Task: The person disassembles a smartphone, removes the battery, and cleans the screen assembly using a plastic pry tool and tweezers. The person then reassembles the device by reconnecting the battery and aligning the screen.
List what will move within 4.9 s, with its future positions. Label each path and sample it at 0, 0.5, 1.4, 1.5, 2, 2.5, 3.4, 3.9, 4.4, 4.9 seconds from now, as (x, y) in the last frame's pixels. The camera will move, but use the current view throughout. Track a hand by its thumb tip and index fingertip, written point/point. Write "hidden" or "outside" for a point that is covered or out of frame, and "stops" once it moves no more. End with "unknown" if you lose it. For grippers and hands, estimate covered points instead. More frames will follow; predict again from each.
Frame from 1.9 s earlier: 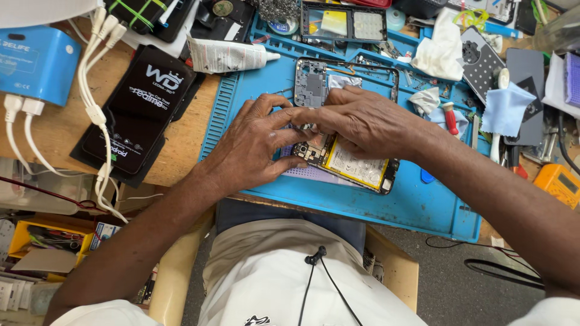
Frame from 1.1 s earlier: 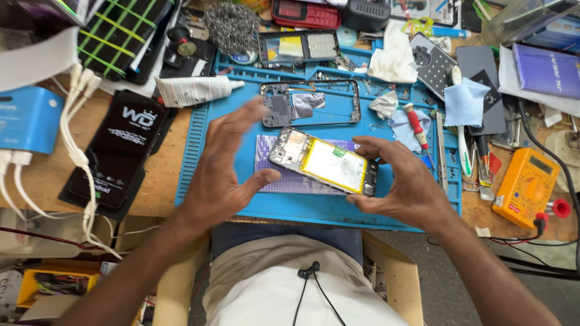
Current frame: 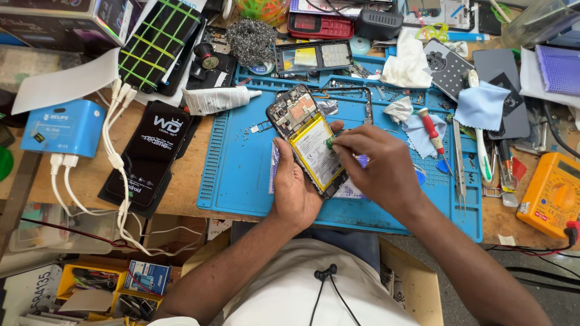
opened smartphone: (310, 142) (284, 149) (308, 155) (309, 156) (312, 155) (314, 157) (314, 158) (313, 158) stops
yellow-edged phone battery: (317, 154) (291, 161) (313, 165) stops
long metal tweezers: (459, 163) (457, 153) (427, 195) (414, 190) (401, 188) (394, 185) (389, 181) (397, 172) (366, 190) (404, 233)
left hand: (273, 138)/(321, 118) (249, 145)/(296, 121) (263, 143)/(318, 127) (263, 143)/(318, 127) (266, 142)/(327, 129) (270, 142)/(329, 135) (271, 146)/(330, 137) (272, 146)/(331, 138) (275, 153)/(328, 133) (272, 149)/(321, 131)
right hand: (339, 151)/(336, 142) (452, 159)/(454, 148) (385, 185)/(394, 173) (372, 181)/(377, 168) (362, 180)/(366, 167) (358, 184)/(361, 171) (373, 174)/(363, 170) (392, 165)/(378, 164) (329, 182)/(350, 173) (380, 198)/(373, 171)

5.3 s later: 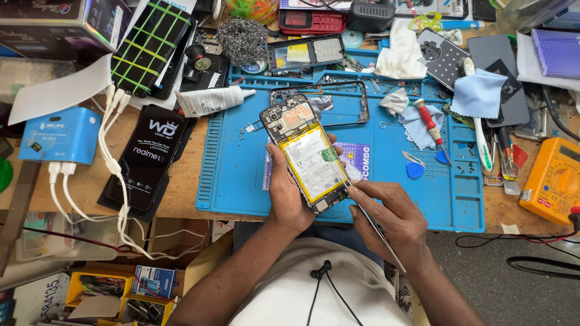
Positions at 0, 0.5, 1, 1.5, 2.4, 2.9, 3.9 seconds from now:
long metal tweezers: (373, 224) (371, 225) (369, 216) (369, 220) (370, 225) (385, 213) (431, 150)
left hand: (266, 145)/(316, 127) (267, 145)/(318, 127) (267, 144)/(319, 126) (265, 145)/(315, 126) (267, 145)/(319, 129) (268, 142)/(318, 121) (278, 140)/(331, 127)
right hand: (354, 208)/(351, 187) (353, 209)/(350, 195) (351, 200)/(346, 187) (352, 203)/(347, 193) (356, 200)/(352, 193) (364, 193)/(364, 182) (362, 159)/(365, 142)

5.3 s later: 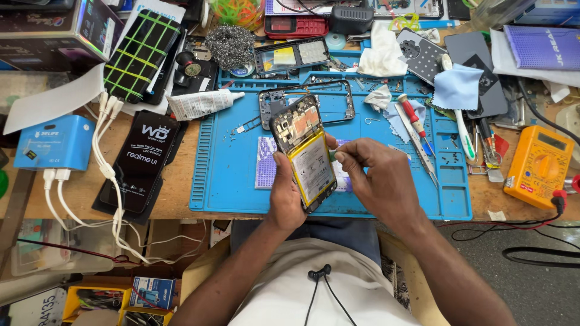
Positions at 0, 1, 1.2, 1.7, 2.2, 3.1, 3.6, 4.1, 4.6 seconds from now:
opened smartphone: (304, 153) (295, 181) (261, 151) (266, 136) (272, 142) (308, 157) stops
yellow-edged phone battery: (313, 168) (301, 201) (332, 205) (362, 154) (348, 156) (367, 157) stops
left hand: (271, 152)/(324, 137) (262, 192)/(296, 163) (234, 153)/(280, 123) (220, 117)/(277, 100) (227, 122)/(284, 109) (279, 137)/(315, 135) (281, 136)/(321, 136) (278, 137)/(318, 136) (275, 133)/(320, 135)
right hand: (339, 157)/(343, 154) (329, 202)/(337, 201) (358, 205)/(365, 208) (380, 149)/(382, 122) (357, 177)/(344, 162) (300, 141)/(294, 124) (304, 139)/(293, 114) (302, 140)/(288, 113) (310, 147)/(287, 116)

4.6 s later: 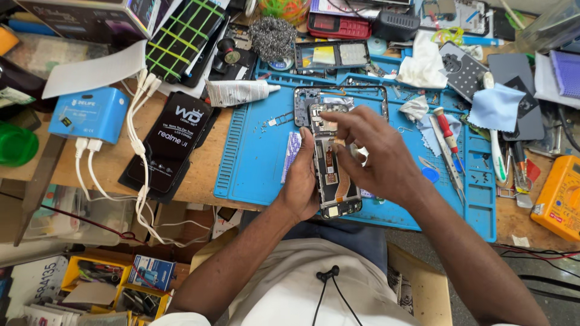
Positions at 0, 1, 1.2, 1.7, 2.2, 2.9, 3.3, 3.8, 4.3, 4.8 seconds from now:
opened smartphone: (333, 161) (322, 147) (321, 143) (338, 128) (345, 125) (310, 112) (304, 121) (302, 123) (347, 152) (338, 155)
yellow-edged phone battery: (405, 165) (405, 165) (405, 165) hidden hidden (377, 167) (385, 165) (407, 142) (426, 136) (423, 172)
left hand: (303, 131)/(347, 138) (285, 128)/(329, 117) (295, 131)/(317, 108) (345, 146)/(312, 83) (357, 144)/(315, 79) (317, 122)/(295, 66) (297, 117)/(311, 91) (292, 121)/(306, 95) (326, 177)/(348, 119) (385, 181)/(397, 162)
right hand: (339, 148)/(322, 115) (321, 205)/(345, 162) (325, 199)/(338, 165) (360, 175)/(357, 152) (367, 172)/(363, 151) (373, 190)/(374, 152) (374, 187)/(376, 138) (413, 144)/(406, 133) (442, 140)/(425, 127) (411, 200)/(414, 173)

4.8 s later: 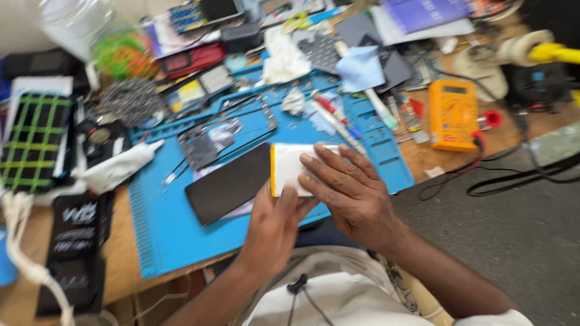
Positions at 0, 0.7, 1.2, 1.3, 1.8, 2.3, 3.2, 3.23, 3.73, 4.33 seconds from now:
opened smartphone: (234, 182) (234, 182) (234, 182) (234, 182) (234, 182) (234, 182) (246, 180) (248, 179) (278, 177) (278, 177)
yellow-edged phone battery: (302, 169) (280, 172) (338, 174) (346, 174) (339, 163) (346, 157) (153, 230) (151, 230) (44, 216) outside
left hand: (294, 182)/(302, 157) (267, 177)/(262, 153) (319, 179)/(314, 158) (330, 177)/(330, 162) (330, 174)/(332, 164) (310, 170)/(315, 165) (141, 230)/(130, 208) (139, 230)/(129, 207) (22, 222)/(16, 202) outside
right hand: (328, 185)/(312, 164) (413, 153)/(440, 123) (417, 160)/(423, 136) (376, 178)/(377, 156) (356, 169)/(356, 163) (358, 171)/(364, 165) (270, 197)/(245, 157) (272, 196)/(247, 155) (295, 192)/(286, 147) (296, 151)/(292, 124)

